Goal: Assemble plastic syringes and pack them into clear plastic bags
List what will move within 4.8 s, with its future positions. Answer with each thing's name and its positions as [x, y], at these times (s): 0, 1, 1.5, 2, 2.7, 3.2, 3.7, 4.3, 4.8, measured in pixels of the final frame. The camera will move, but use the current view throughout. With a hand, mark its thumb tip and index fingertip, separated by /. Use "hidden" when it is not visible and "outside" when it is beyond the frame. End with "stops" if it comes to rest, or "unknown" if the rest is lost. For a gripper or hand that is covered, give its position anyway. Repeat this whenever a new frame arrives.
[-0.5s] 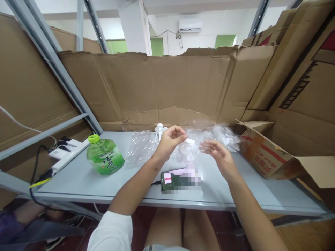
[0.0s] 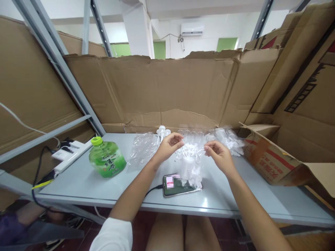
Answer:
left hand: [185, 144]/[183, 140] [178, 148]/[182, 153] [184, 154]/[183, 148] [184, 151]/[185, 143] [189, 156]/[189, 150] [187, 154]/[184, 153] [186, 153]/[183, 153] [186, 153]/[181, 155] [184, 149]/[180, 150]
right hand: [206, 147]/[206, 148] [204, 149]/[201, 149] [204, 151]/[203, 147] [205, 152]/[204, 147] [203, 153]/[200, 148] [200, 154]/[200, 155] [202, 154]/[198, 154] [202, 153]/[199, 153] [202, 152]/[197, 149]

